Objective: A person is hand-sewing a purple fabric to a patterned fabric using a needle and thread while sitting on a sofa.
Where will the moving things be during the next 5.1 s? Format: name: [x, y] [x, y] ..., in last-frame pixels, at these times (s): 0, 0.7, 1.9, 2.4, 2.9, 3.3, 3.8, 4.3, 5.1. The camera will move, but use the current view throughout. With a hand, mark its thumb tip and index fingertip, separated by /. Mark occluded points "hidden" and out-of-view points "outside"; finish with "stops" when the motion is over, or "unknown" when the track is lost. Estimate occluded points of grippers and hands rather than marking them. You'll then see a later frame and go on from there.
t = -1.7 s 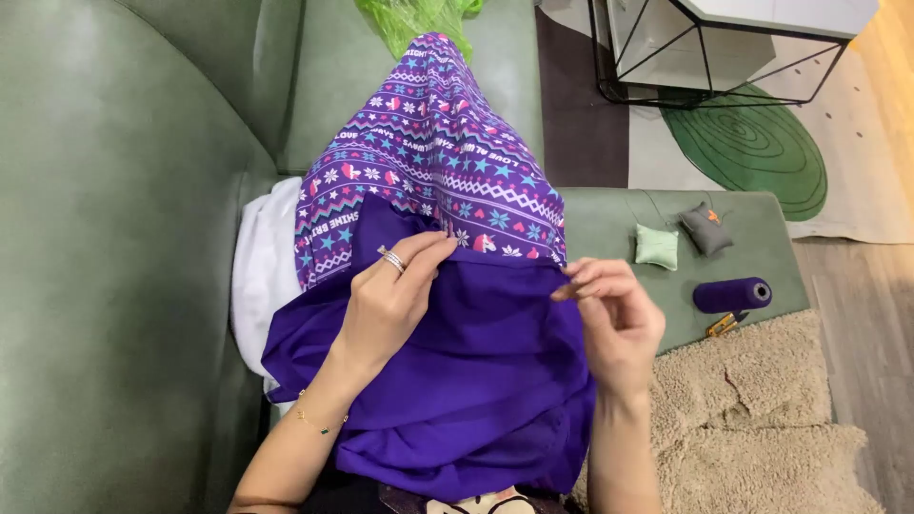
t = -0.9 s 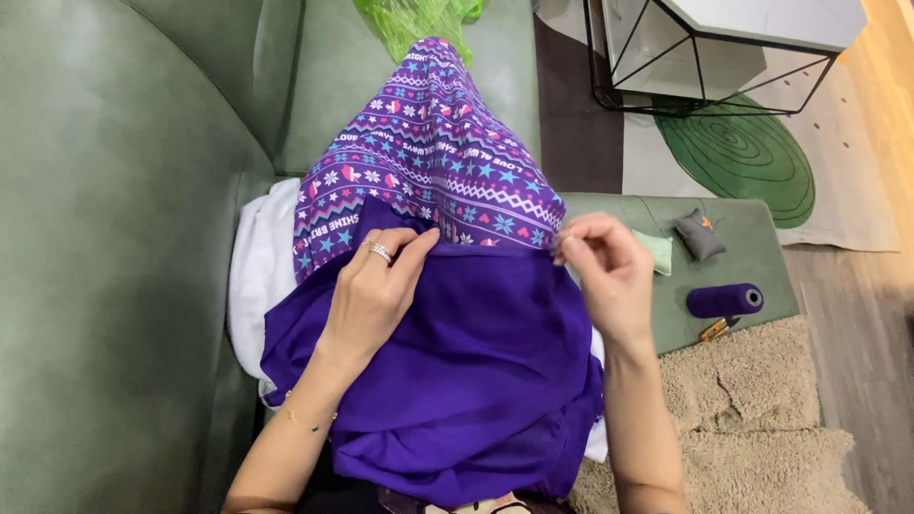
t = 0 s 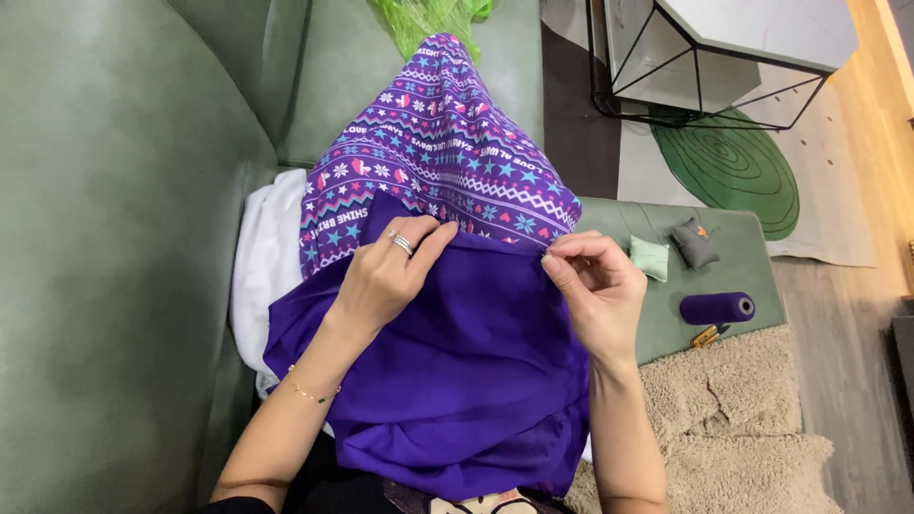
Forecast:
solid purple fabric: [450, 357] [446, 359] [458, 357] [455, 353] [456, 365] [472, 380] [484, 390] [476, 380] [479, 360]
sewing needle with thread: [540, 254] [489, 264] [530, 255] [515, 248] [501, 257] [533, 278] [545, 302] [538, 293] hidden
left hand: [433, 229]/[454, 223] [426, 237]/[443, 232] [473, 243]/[467, 239] [478, 240]/[475, 233] [500, 268]/[496, 267] [513, 292]/[512, 288] [520, 306]/[521, 305] [501, 284]/[514, 267] [484, 236]/[512, 226]
right hand: [547, 257]/[557, 250] [501, 277]/[536, 271] [555, 255]/[544, 253] [537, 251]/[529, 251] [514, 248]/[507, 253] [548, 276]/[557, 285] [564, 306]/[585, 320] [558, 294]/[576, 304] [584, 262]/[598, 280]

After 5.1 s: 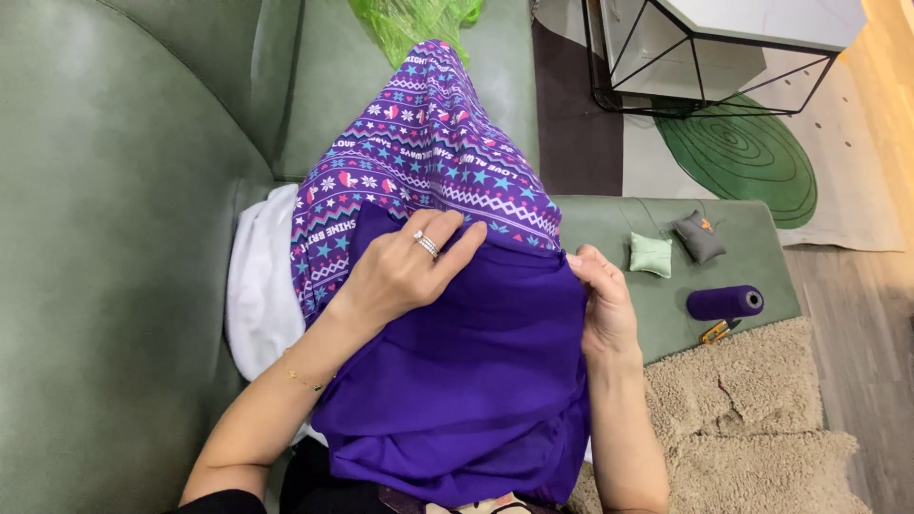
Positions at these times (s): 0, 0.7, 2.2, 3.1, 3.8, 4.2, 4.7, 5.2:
solid purple fabric: [460, 361] [464, 358] [460, 370] [461, 385] [459, 393] [459, 391] [461, 379] [464, 371]
sewing needle with thread: hidden hidden [543, 267] [520, 292] [517, 301] [520, 306] [548, 290] hidden
left hand: [450, 238]/[482, 227] [479, 230]/[485, 213] [466, 260]/[475, 263] [500, 309]/[497, 308] [506, 315]/[505, 315] [496, 314]/[499, 314] [456, 281]/[484, 266] [457, 253]/[484, 247]
right hand: [567, 260]/[583, 277] [576, 259]/[587, 277] [560, 270]/[577, 278] [537, 299]/[551, 308] [531, 307]/[547, 322] [547, 307]/[562, 315] [570, 286]/[588, 298] [581, 263]/[596, 275]

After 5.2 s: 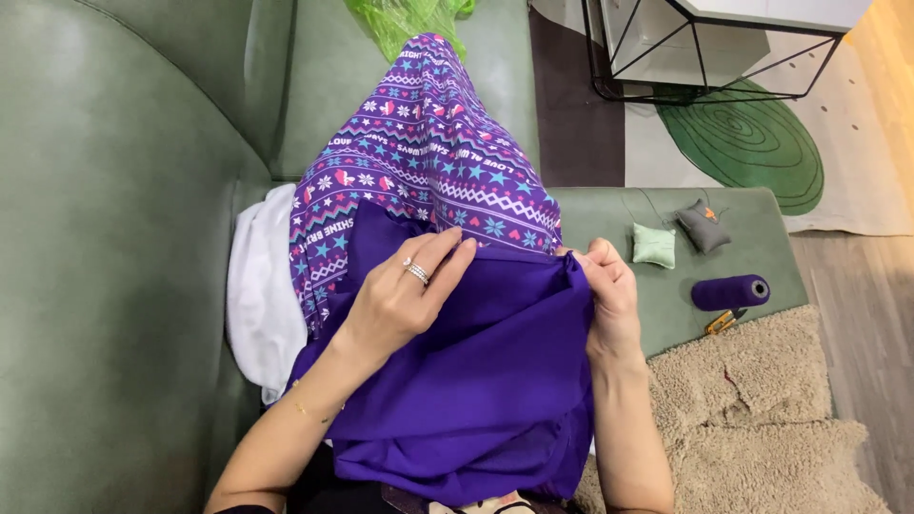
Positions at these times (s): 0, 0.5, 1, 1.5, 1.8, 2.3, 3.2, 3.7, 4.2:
solid purple fabric: [460, 368] [460, 370] [461, 370] [459, 369] [458, 370] [461, 373] [450, 392] stops
sewing needle with thread: hidden hidden hidden hidden hidden [554, 273] [510, 304] stops
left hand: [448, 250]/[475, 243] [468, 253]/[475, 237] [462, 250]/[477, 236] [467, 240]/[480, 245] [490, 241]/[475, 233] [495, 276]/[487, 269] [493, 306]/[494, 299] [495, 322]/[499, 316] [487, 320]/[490, 314]
right hand: [577, 256]/[593, 268] [573, 255]/[587, 264] [575, 255]/[589, 265] [578, 252]/[591, 266] [574, 262]/[588, 271] [565, 277]/[583, 294] [535, 301]/[551, 310] [519, 304]/[533, 318] [530, 303]/[541, 311]

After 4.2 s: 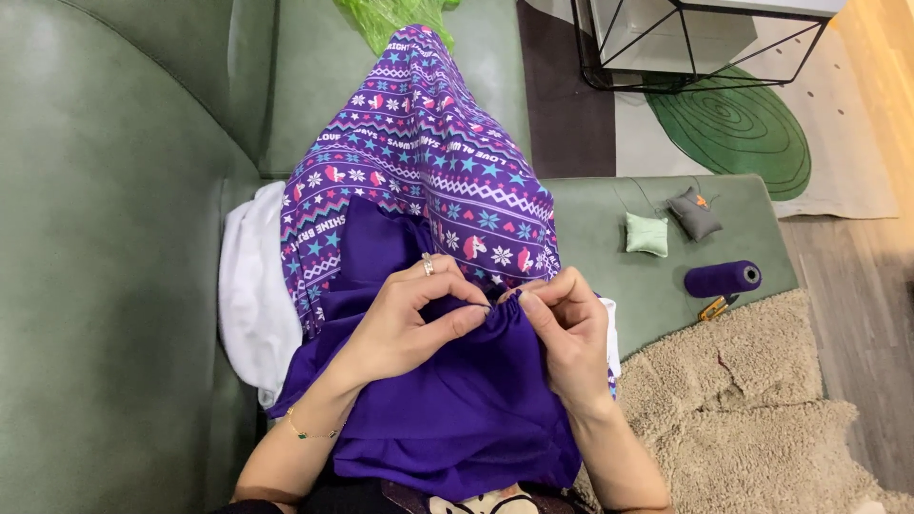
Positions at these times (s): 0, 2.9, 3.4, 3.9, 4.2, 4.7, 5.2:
solid purple fabric: [447, 388] [446, 377] [440, 402] [534, 413] [459, 364] [438, 367] [422, 371]
sewing needle with thread: [504, 300] hidden hidden hidden hidden [508, 270] [454, 282]
left hand: [484, 312]/[486, 306] [416, 269]/[420, 298] [429, 308]/[418, 340] [536, 395]/[508, 378] [420, 267]/[432, 244] [403, 262]/[422, 251] [406, 267]/[414, 252]

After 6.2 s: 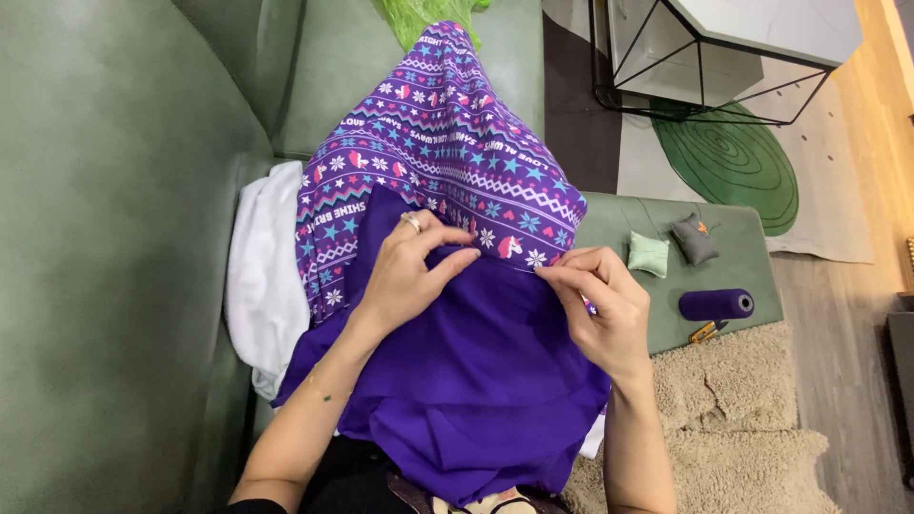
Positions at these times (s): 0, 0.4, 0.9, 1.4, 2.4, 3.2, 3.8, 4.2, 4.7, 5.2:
solid purple fabric: [454, 364] [450, 362] [449, 359] [455, 377] [467, 391] [484, 352] [485, 352] [484, 355] [474, 380] [473, 373]
sewing needle with thread: [526, 270] [504, 264] [482, 257] [516, 284] [532, 310] [577, 259] [575, 251] [560, 258] [548, 278] [534, 301]
left hand: [475, 251]/[468, 240] [466, 265]/[461, 264] [461, 251]/[456, 251] [499, 298]/[494, 293] [508, 306]/[517, 292] [513, 239]/[520, 229] [512, 227]/[519, 234] [536, 231]/[521, 217] [548, 305]/[544, 303] [532, 286]/[525, 287]
right hand: [551, 272]/[541, 268] [532, 264]/[520, 267] [512, 256]/[498, 261] [539, 276]/[539, 279] [552, 313]/[569, 323] [602, 257]/[614, 273] [600, 253]/[611, 265] [586, 261]/[603, 274] [559, 274]/[573, 298] [569, 294]/[588, 305]

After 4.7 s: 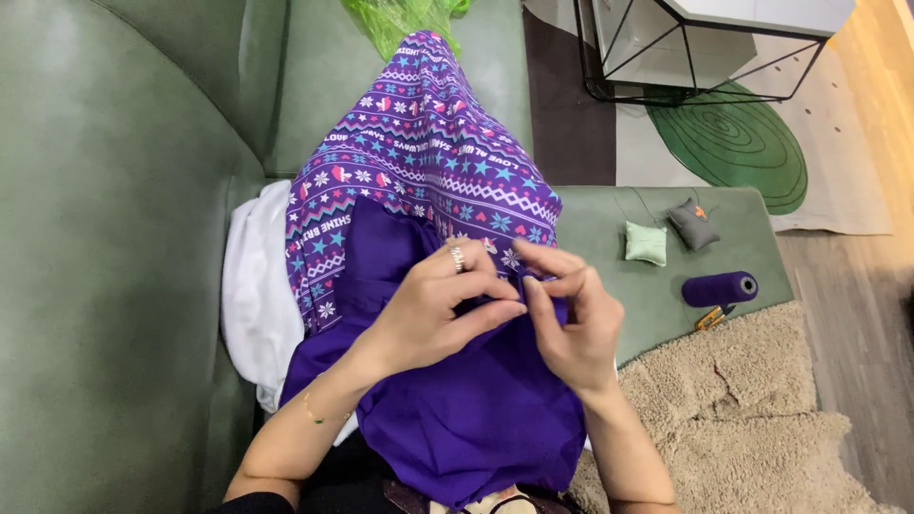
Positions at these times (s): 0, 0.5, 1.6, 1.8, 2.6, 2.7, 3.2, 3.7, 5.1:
solid purple fabric: [450, 383] [451, 375] [455, 381] [462, 376] [464, 363] [464, 363] [459, 364] [460, 357] [474, 353]
sewing needle with thread: [526, 277] [510, 301] [509, 308] [544, 285] hidden hidden hidden hidden hidden
left hand: [518, 304]/[515, 302] [503, 286]/[497, 287] [494, 304]/[494, 295] [476, 300]/[487, 273] [459, 254]/[477, 236] [455, 247]/[477, 237] [439, 250]/[468, 235] [447, 242]/[473, 224] [501, 224]/[485, 218]
right hand: [530, 272]/[544, 295] [543, 291]/[563, 301] [538, 292]/[555, 301] [566, 274]/[583, 285] [568, 249]/[580, 261] [568, 250]/[580, 264] [573, 250]/[588, 268] [576, 242]/[591, 260] [579, 235]/[593, 247]

